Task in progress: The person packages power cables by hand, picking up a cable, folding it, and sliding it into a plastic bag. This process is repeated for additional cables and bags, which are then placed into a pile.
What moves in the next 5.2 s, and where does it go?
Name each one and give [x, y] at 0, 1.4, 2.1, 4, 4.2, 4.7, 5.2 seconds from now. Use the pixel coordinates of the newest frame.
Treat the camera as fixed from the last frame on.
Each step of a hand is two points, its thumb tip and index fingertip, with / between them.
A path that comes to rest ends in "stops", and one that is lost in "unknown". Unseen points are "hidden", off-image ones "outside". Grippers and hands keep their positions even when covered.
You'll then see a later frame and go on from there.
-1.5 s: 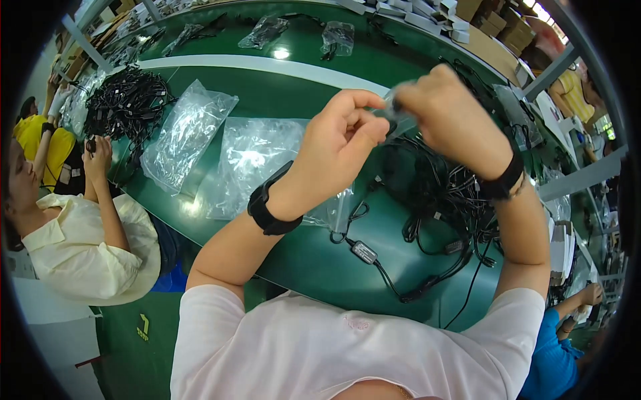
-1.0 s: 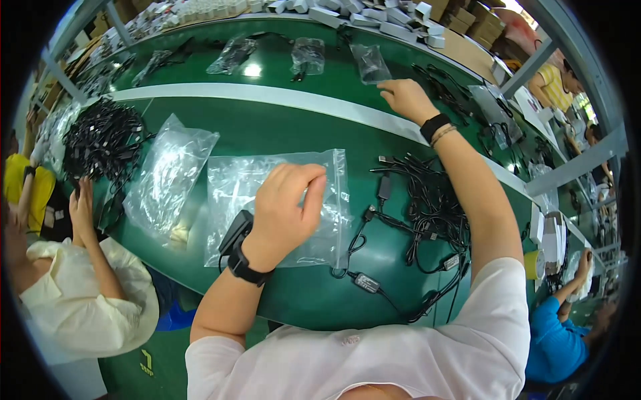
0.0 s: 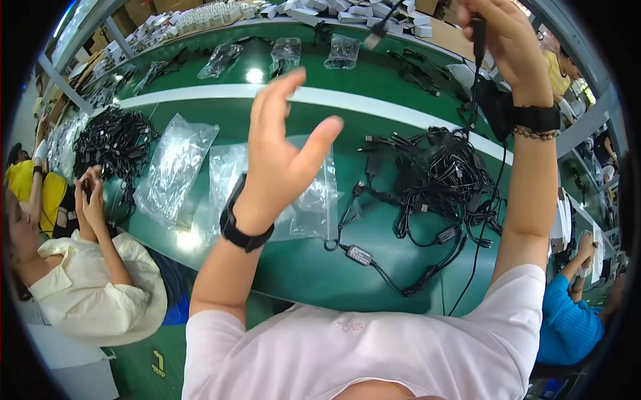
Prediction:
black power cable: [478, 35] [299, 95] [328, 118] [384, 160] [408, 130] [473, 131] [399, 129]
left hand: [327, 126]/[292, 80] [215, 58]/[245, 70] [309, 94]/[332, 98] [363, 149]/[375, 140] [384, 146]/[376, 132] [385, 151]/[380, 148] [357, 132]/[351, 125]
right hand: outside/[469, 2] [342, 162]/[310, 177] [352, 133]/[344, 110] [389, 174]/[368, 141] [415, 147]/[400, 124] [474, 122]/[455, 99] [417, 142]/[390, 118]

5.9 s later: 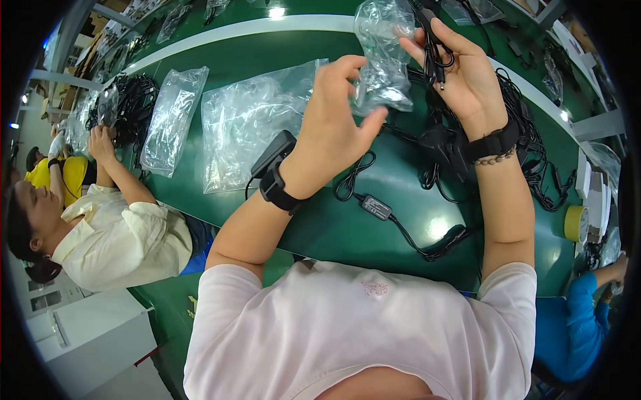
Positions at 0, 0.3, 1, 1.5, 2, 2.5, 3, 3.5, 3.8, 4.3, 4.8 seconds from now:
black power cable: [431, 42] [454, 26] [426, 32] [393, 48] [433, 24] [441, 80] [412, 87] [415, 120] [416, 108] [395, 83] [372, 85]
small clear plastic bag: [384, 55] [390, 34] [346, 65] [348, 120] [351, 81] [379, 96] [366, 99] [374, 89] [369, 85] [354, 65] [341, 64]
left hand: [382, 117]/[362, 62] [345, 81]/[346, 74] [277, 67]/[276, 56] [360, 182]/[344, 124] [349, 113]/[353, 109] [363, 96]/[371, 90] [386, 114]/[386, 111] [344, 79]/[340, 81] [347, 80]/[343, 83] [384, 113]/[383, 105] [352, 90]/[349, 85]
right hand: [440, 26]/[428, 30] [466, 16]/[452, 19] [446, 35]/[408, 23] [402, 45]/[389, 46] [446, 24]/[425, 2] [468, 110]/[434, 65] [429, 102]/[422, 71] [452, 157]/[437, 108] [471, 146]/[457, 105] [407, 116]/[402, 82] [394, 85]/[365, 52]

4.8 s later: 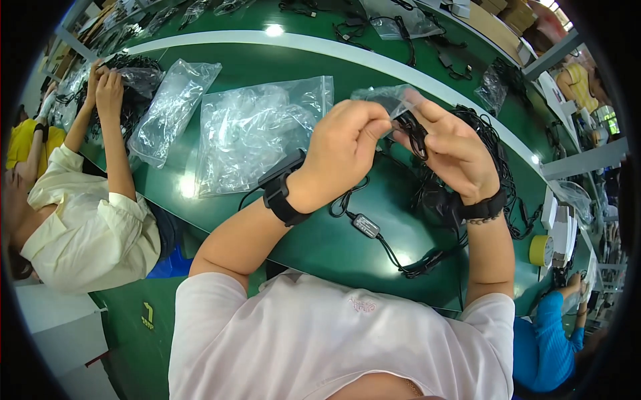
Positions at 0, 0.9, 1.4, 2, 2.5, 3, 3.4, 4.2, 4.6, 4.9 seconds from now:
black power cable: [409, 128] [410, 123] [402, 120] [417, 153] [453, 0] [405, 30] stops
small clear plastic bag: [386, 103] [408, 142] [402, 146] [420, 159] outside [403, 27] stops
black power cable: hidden hidden hidden hidden hidden hidden hidden outside [385, 124] [379, 119]
left hand: [386, 126]/[385, 121] [413, 71]/[410, 75] [408, 63]/[408, 68] [394, 95]/[394, 97] [328, 113]/[323, 110] [322, 111]/[318, 108] [322, 110]/[317, 106] [361, 100]/[373, 85] [280, 27]/[296, 51] [313, 50]/[323, 52]
right hand: [428, 133]/[401, 94] [440, 117]/[434, 68] [423, 129]/[422, 101] [451, 150]/[457, 145] [477, 8]/[479, 7] [449, 63]/[455, 48] [433, 7]/[433, 14] [579, 54]/[541, 34] [428, 177]/[414, 163] [413, 169]/[404, 160]

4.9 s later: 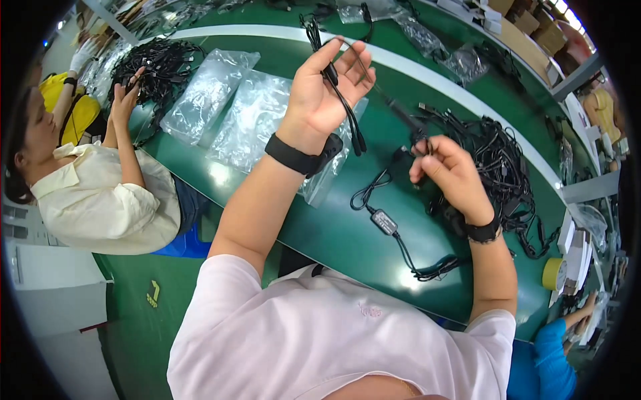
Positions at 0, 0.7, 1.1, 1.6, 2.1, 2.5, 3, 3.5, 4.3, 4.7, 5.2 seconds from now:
black power cable: [391, 105] [433, 80] [394, 92] [377, 71] [424, 78] [389, 96] [339, 94] [431, 117] [421, 102] [413, 145] [442, 104]
left hand: [335, 41]/[343, 44] [408, 106]/[421, 114] [349, 71]/[390, 75] [343, 67]/[355, 74] [409, 100]/[415, 111] [357, 57]/[386, 68] [336, 71]/[341, 84] [432, 160]/[433, 140] [430, 140]/[430, 115] [390, 145]/[396, 136] [350, 126]/[356, 99]
right hand: [424, 158]/[416, 151] [484, 82]/[477, 74] [402, 115]/[428, 73] [419, 115]/[428, 62] [469, 78]/[461, 52] [426, 96]/[418, 85] [388, 121]/[357, 123] [454, 109]/[421, 97] [432, 116]/[427, 88] [426, 157]/[411, 120] [456, 123]/[455, 109]

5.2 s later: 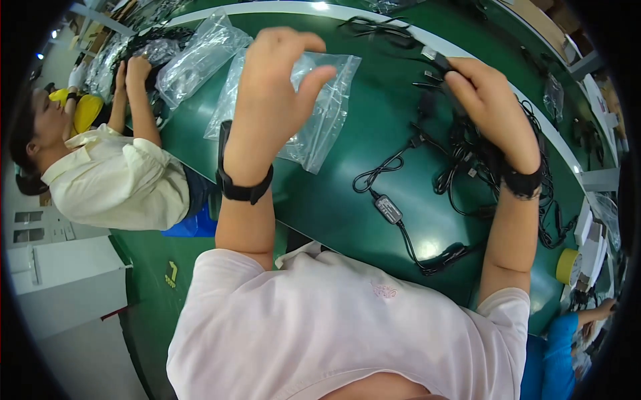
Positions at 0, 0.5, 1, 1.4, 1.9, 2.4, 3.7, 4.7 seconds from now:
black power cable: [436, 60] [443, 76] [451, 68] [504, 37] [443, 41] [440, 68] [432, 55] [392, 71]
small clear plastic bag: hidden hidden hidden [307, 69] [371, 71] [376, 64] [289, 18] [304, 34]
left hand: [335, 85]/[336, 56] [290, 113]/[315, 89] [287, 96]/[291, 89] [301, 7]/[295, 10] [355, 45]/[358, 45] [315, 29]/[307, 25] [334, 43]/[333, 41] [371, 63]/[368, 56]
right hand: [452, 79]/[451, 65] [465, 92]/[460, 76] [480, 88]/[474, 74] [521, 53]/[486, 37] [459, 43]/[429, 39] [444, 51]/[420, 46] [466, 82]/[456, 77] [425, 93]/[412, 77]

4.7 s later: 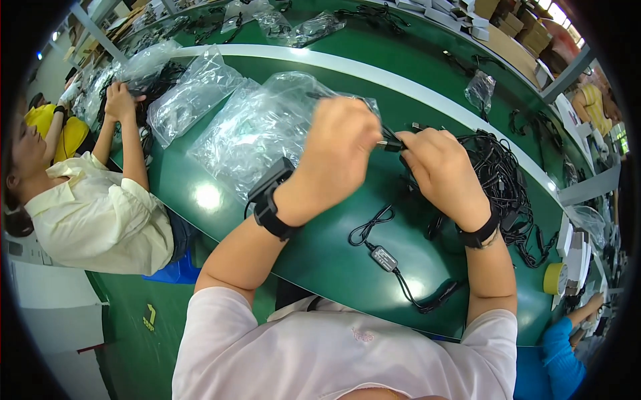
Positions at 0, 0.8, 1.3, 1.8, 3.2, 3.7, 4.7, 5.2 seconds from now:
black power cable: [389, 138] [378, 133] [411, 145] [424, 163] [400, 53] stops
small clear plastic bag: [316, 105] [357, 122] [403, 130] [414, 146] [398, 49] stops
black power cable: hidden [467, 60] [467, 60] [467, 60] [412, 39] outside [328, 156] [369, 154]
left hand: [369, 129]/[367, 123] [402, 179]/[407, 176] [399, 173]/[392, 169] [407, 181]/[401, 178] [337, 123]/[334, 108] [354, 113]/[361, 116] [248, 72]/[276, 67] [379, 176]/[378, 138]
right hand: [415, 155]/[404, 140] [407, 155]/[395, 147] [415, 175]/[404, 120] [438, 191]/[418, 150] [420, 42]/[420, 34] outside [410, 179]/[401, 166] [418, 162]/[403, 148]

